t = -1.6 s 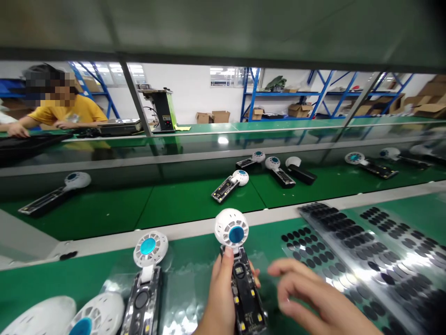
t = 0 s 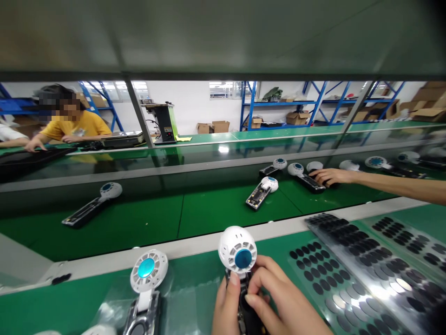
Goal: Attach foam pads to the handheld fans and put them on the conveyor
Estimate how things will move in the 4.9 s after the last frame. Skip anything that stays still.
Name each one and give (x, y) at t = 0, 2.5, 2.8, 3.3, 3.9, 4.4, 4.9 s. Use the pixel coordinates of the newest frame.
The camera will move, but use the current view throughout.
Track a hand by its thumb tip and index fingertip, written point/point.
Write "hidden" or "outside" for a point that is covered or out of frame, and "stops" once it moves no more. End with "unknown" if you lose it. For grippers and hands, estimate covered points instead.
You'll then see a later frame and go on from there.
white and black handheld fan: hidden (353, 253) (344, 277) stops
white and black handheld fan: hidden (442, 329) outside (257, 326) (250, 300) (249, 296) (249, 293)
left hand: (234, 269)/(245, 266) (288, 314)/(300, 328) outside/(321, 314) (247, 271)/(249, 275) (238, 267)/(244, 262) (240, 269)/(243, 257) (240, 269)/(244, 258)
right hand: (257, 297)/(252, 301) (406, 305)/(366, 276) (350, 293)/(326, 239) outside (275, 309)/(276, 321) (264, 306)/(262, 315) (264, 309)/(264, 316)

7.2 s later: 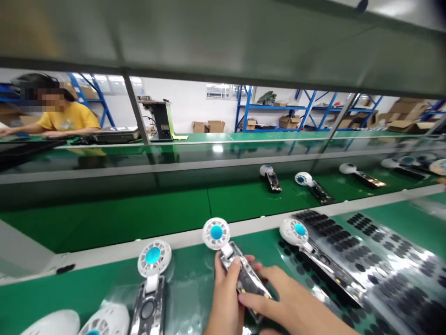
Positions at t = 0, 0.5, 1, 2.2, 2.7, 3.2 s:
white and black handheld fan: (235, 265) (244, 272) (247, 268) (244, 259) (250, 223) (291, 181)
white and black handheld fan: (151, 288) (151, 288) (151, 288) (151, 288) (151, 288) (142, 275)
left hand: (233, 251)/(229, 244) (227, 250)/(236, 248) (231, 251)/(236, 247) (226, 253)/(229, 250) (235, 258)/(227, 245) (191, 267)/(186, 250)

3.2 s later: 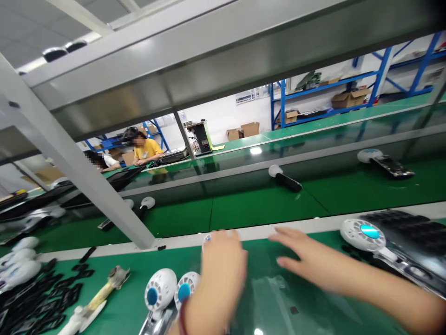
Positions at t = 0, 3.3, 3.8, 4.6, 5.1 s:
white and black handheld fan: (208, 256) (279, 284) (274, 182) (298, 169) (298, 169)
white and black handheld fan: (183, 300) (183, 300) (183, 300) (264, 252) (279, 266)
right hand: (280, 259)/(268, 237) (277, 263)/(261, 251) (275, 178)/(273, 178) (276, 270)/(261, 250) unknown

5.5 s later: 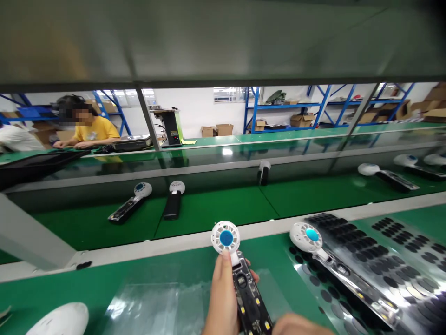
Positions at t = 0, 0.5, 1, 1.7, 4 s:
white and black handheld fan: (239, 279) (241, 273) (241, 272) (243, 273) (273, 168)
white and black handheld fan: (174, 199) (174, 199) (174, 199) (174, 199) (241, 280)

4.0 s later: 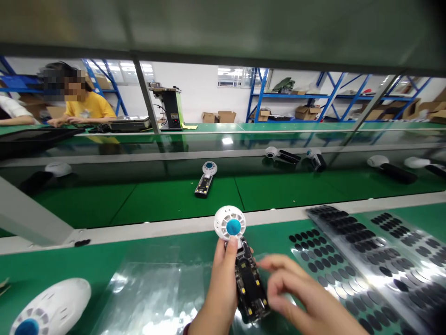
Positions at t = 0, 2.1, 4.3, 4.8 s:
white and black handheld fan: (241, 264) (237, 246) (247, 177) (247, 177)
white and black handheld fan: (206, 180) (206, 180) (241, 256) (239, 253)
right hand: (266, 285)/(269, 297) (241, 244)/(237, 231) (249, 255)/(251, 263) (250, 249)/(253, 259)

